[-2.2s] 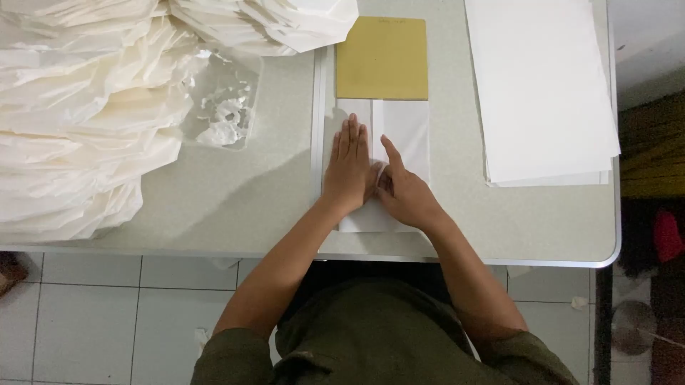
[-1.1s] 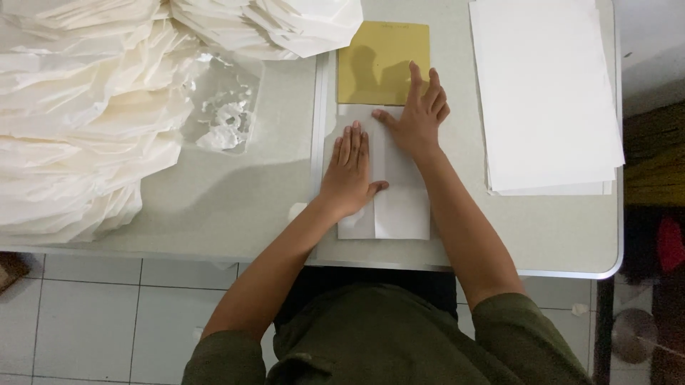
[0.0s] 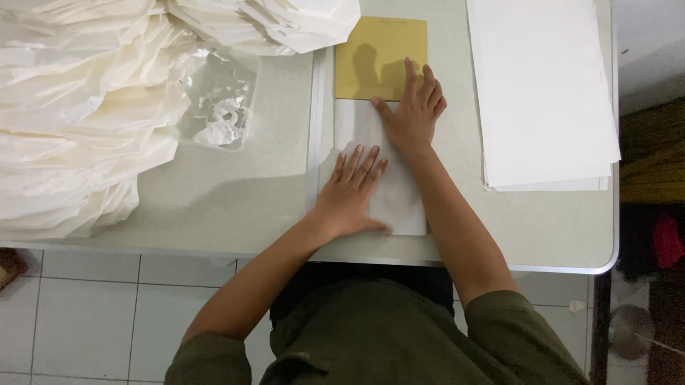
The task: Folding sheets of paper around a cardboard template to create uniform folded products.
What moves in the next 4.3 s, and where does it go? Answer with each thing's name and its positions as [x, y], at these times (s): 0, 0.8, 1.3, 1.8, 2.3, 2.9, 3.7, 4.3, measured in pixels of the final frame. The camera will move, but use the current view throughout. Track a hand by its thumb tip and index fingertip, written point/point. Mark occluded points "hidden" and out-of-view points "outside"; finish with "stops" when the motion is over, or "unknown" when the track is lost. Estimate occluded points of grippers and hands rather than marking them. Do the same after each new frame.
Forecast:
yellow cardboard template: [381, 59] [381, 59] [381, 59] [381, 59] [381, 59] [404, 71] [391, 120] [386, 140]
white folded paper sheet: [382, 169] [382, 169] [382, 169] [380, 171] [380, 170] [384, 181] [379, 187] [378, 222]
left hand: [392, 231]/[385, 159] [401, 195]/[380, 146] [390, 197]/[381, 147] [373, 151]/[371, 136] [370, 143]/[359, 112] [371, 151]/[371, 120] [333, 114]/[348, 115] [349, 144]/[347, 144]
right hand: [373, 98]/[408, 62] [407, 171]/[421, 140] [397, 157]/[408, 128] [378, 121]/[372, 91] [399, 123]/[401, 89] [440, 98]/[481, 61] [422, 140]/[441, 94] [431, 157]/[419, 146]

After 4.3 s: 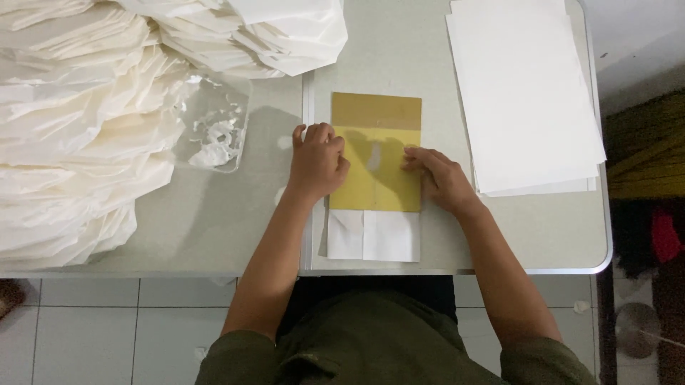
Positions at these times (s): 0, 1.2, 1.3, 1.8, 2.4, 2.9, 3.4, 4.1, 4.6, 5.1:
yellow cardboard template: [376, 152] [374, 149] [373, 149] [373, 149] [377, 147] [378, 131] [369, 99] [370, 98] [373, 97] [375, 101]
white folded paper sheet: [374, 233] [394, 235] [376, 232] [372, 224] [374, 228] [368, 221] [374, 186] [379, 185] [377, 188] [384, 193]
left hand: [339, 158]/[338, 158] [409, 250]/[403, 206] [410, 268]/[424, 222] [410, 298]/[433, 246] [341, 190]/[324, 160] [347, 171]/[343, 172] [340, 145]/[336, 125] [343, 144]/[339, 123] [344, 144]/[341, 125] [349, 153]/[344, 129]
right hand: [420, 167]/[407, 156] [385, 121]/[377, 92] [385, 120]/[376, 92] [384, 121]/[376, 92] [390, 116]/[384, 81] [426, 99]/[441, 65] [394, 218]/[401, 179] [388, 205]/[396, 171] [409, 191]/[400, 168] [415, 181]/[410, 163]

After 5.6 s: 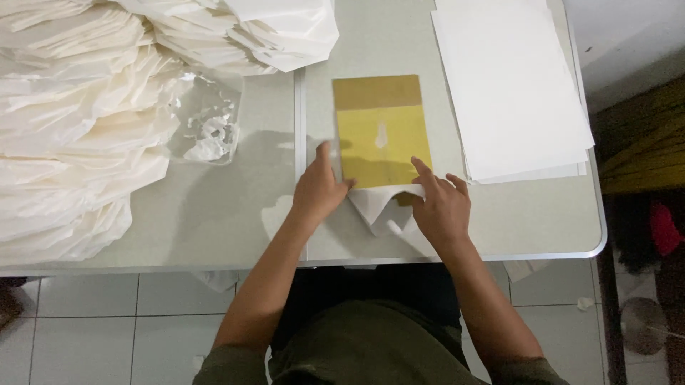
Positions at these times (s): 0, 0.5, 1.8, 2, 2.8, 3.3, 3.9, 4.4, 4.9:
yellow cardboard template: [381, 132] [397, 125] [397, 116] [399, 115] [392, 114] [395, 114] [392, 110] [394, 109] [371, 108]
white folded paper sheet: [379, 202] [390, 190] [391, 179] [393, 179] [395, 172] [396, 172] [396, 171] [397, 169] [383, 171]
left hand: [354, 181]/[331, 147] [376, 173]/[375, 168] [394, 137]/[396, 154] [397, 138]/[395, 153] [387, 137]/[374, 118] [391, 140]/[378, 123] [392, 139]/[378, 119] [392, 136]/[377, 116] [371, 136]/[351, 116]
right hand: [419, 192]/[416, 162] [416, 169]/[422, 138] [411, 140]/[421, 132] [419, 129]/[420, 128] [411, 119]/[437, 105] [401, 129]/[427, 104] [395, 125]/[426, 99] [394, 124]/[436, 94] [396, 150]/[418, 112]

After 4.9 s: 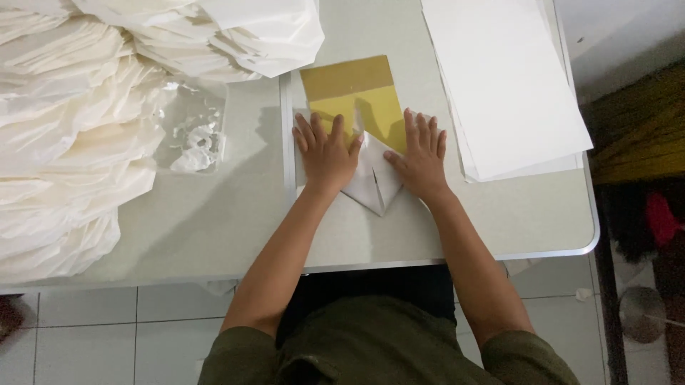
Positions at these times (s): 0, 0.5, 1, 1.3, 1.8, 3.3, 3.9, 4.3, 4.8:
white folded paper sheet: [374, 173] [371, 173] [374, 173] [364, 171] [370, 175] [363, 192] stops
left hand: [360, 139]/[339, 119] [368, 126]/[334, 107] [369, 128]/[337, 104] [369, 127]/[338, 103] [370, 130]/[338, 105] [351, 169]/[345, 164] stops
right hand: [385, 151]/[406, 113] [381, 176]/[403, 136] [377, 215]/[398, 156] [341, 192]/[372, 125] [366, 214]/[400, 146] [379, 174]/[366, 162] stops

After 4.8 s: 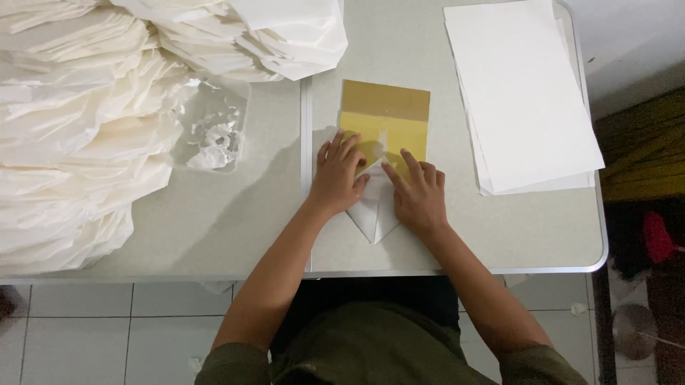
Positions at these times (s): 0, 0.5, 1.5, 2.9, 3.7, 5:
white folded paper sheet: [377, 200] [377, 200] [374, 209] [374, 207] [391, 194] [374, 208]
left hand: [367, 177]/[363, 166] [365, 180]/[358, 177] [371, 189]/[365, 186] [369, 182]/[365, 175] [373, 185]/[379, 162] [369, 184]/[362, 174]
right hand: [399, 182]/[385, 167] [397, 189]/[408, 151] [388, 197]/[389, 166] [383, 207]/[377, 197] [206, 199]/[204, 166] [384, 219]/[379, 199]

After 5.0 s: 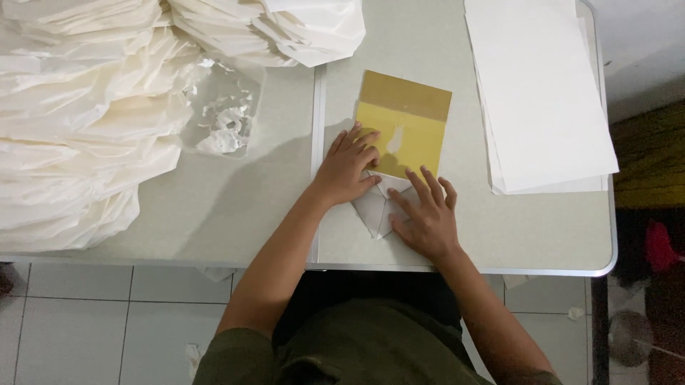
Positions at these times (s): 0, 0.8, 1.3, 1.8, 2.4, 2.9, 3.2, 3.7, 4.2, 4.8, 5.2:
white folded paper sheet: [383, 203] [386, 202] [385, 199] [388, 194] [395, 194] [391, 194] stops
left hand: [379, 179]/[373, 168] [380, 180]/[375, 167] [378, 174]/[372, 171] [378, 169]/[376, 163] [380, 194]/[388, 177] [378, 205]/[383, 186] [371, 204]/[370, 196] [373, 222]/[377, 209] [375, 215]/[371, 211] [384, 204]/[373, 198] [384, 199]/[374, 195]
right hand: [393, 215]/[389, 194] [399, 208]/[402, 177] [413, 187]/[421, 158] [414, 200]/[412, 190] [422, 194]/[417, 176] [412, 211]/[411, 198] [403, 213]/[399, 195] [392, 221]/[386, 202] [386, 224]/[379, 205] [389, 206]/[396, 178] [388, 201]/[395, 171]

